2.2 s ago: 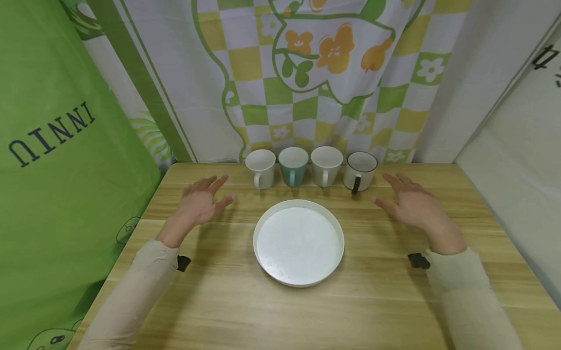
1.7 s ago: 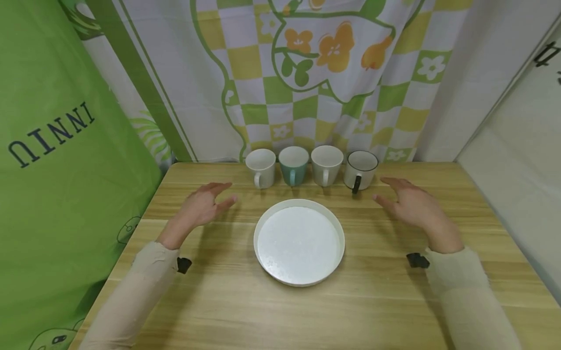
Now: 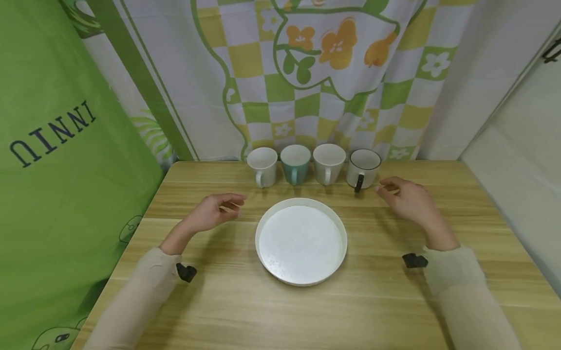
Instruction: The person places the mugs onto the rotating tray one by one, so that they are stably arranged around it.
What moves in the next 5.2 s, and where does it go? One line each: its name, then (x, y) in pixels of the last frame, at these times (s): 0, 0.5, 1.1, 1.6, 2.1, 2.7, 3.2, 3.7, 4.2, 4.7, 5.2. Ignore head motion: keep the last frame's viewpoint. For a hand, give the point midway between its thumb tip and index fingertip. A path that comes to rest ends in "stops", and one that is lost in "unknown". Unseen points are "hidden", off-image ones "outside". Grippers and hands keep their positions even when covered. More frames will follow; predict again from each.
left hand: (249, 206) (249, 211) (252, 217) (255, 220) (259, 225) (261, 228) stops
right hand: (379, 184) (377, 184) (375, 183) (374, 182) (373, 181) (368, 181) (361, 181) (362, 182) stops

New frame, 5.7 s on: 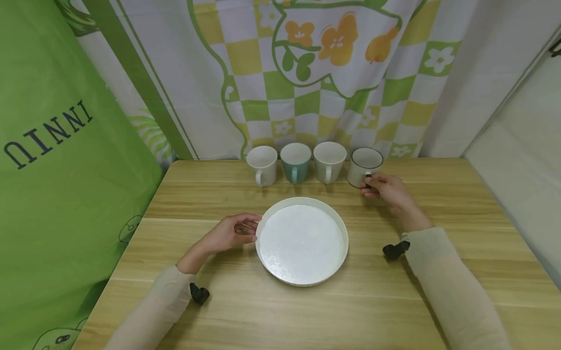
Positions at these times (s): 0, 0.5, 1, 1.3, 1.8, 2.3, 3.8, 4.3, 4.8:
white mug with black rim and handle: (365, 167) (364, 168) (366, 170) (365, 171) (363, 175) (353, 180) (304, 199) (291, 206) (284, 211)
right hand: (368, 180) (368, 181) (371, 184) (373, 186) (372, 192) (364, 198) (324, 216) (313, 220) (305, 224)

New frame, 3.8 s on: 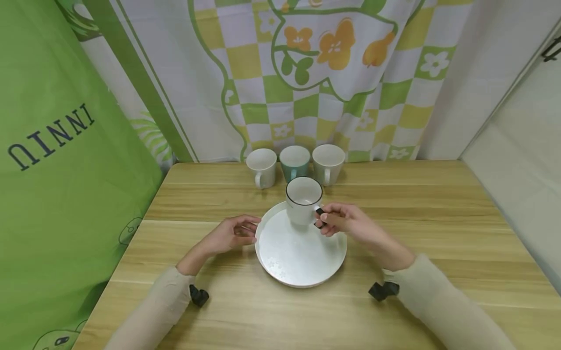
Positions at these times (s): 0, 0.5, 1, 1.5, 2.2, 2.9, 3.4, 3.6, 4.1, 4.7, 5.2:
white mug with black rim and handle: (303, 200) (290, 207) (283, 212) (280, 215) (282, 215) (281, 215) (280, 215) (280, 216) (280, 216) (277, 219) (276, 221)
right hand: (323, 217) (312, 222) (304, 225) (303, 228) (308, 220) (308, 207) (311, 201) (317, 198) (326, 193) (334, 190) (336, 185)

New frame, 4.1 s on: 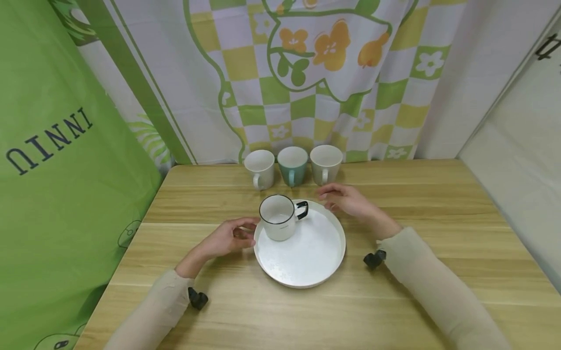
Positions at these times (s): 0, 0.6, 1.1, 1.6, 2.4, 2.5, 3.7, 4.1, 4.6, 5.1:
right hand: (324, 193) (331, 190) (333, 185) (334, 183) (330, 179) (330, 180) (334, 177) stops

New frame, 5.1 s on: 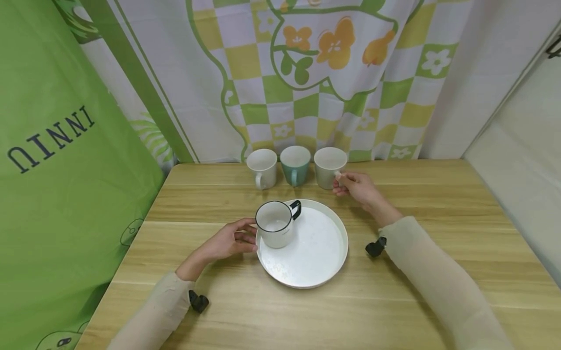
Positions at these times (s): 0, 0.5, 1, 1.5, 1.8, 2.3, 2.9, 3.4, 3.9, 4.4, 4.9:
plain white mug: (330, 167) (331, 169) (331, 171) (332, 176) (329, 182) (323, 194) (318, 208) (314, 213) stops
right hand: (338, 179) (341, 182) (342, 187) (345, 194) (346, 201) (345, 214) (343, 227) (341, 232) (339, 225) (340, 217) (339, 211)

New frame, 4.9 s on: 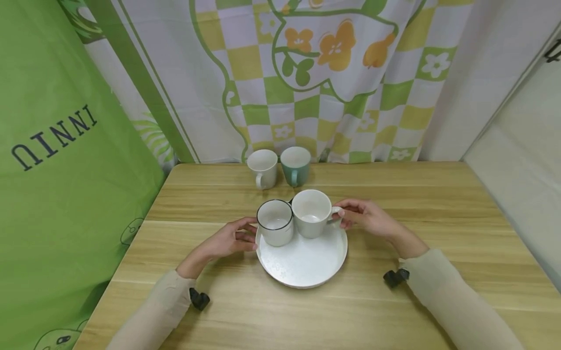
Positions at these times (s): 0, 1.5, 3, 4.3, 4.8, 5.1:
left hand: (264, 233) (264, 233) (256, 216) (256, 186) (260, 182) (265, 181)
right hand: (338, 211) (342, 207) (346, 227) (347, 231) stops

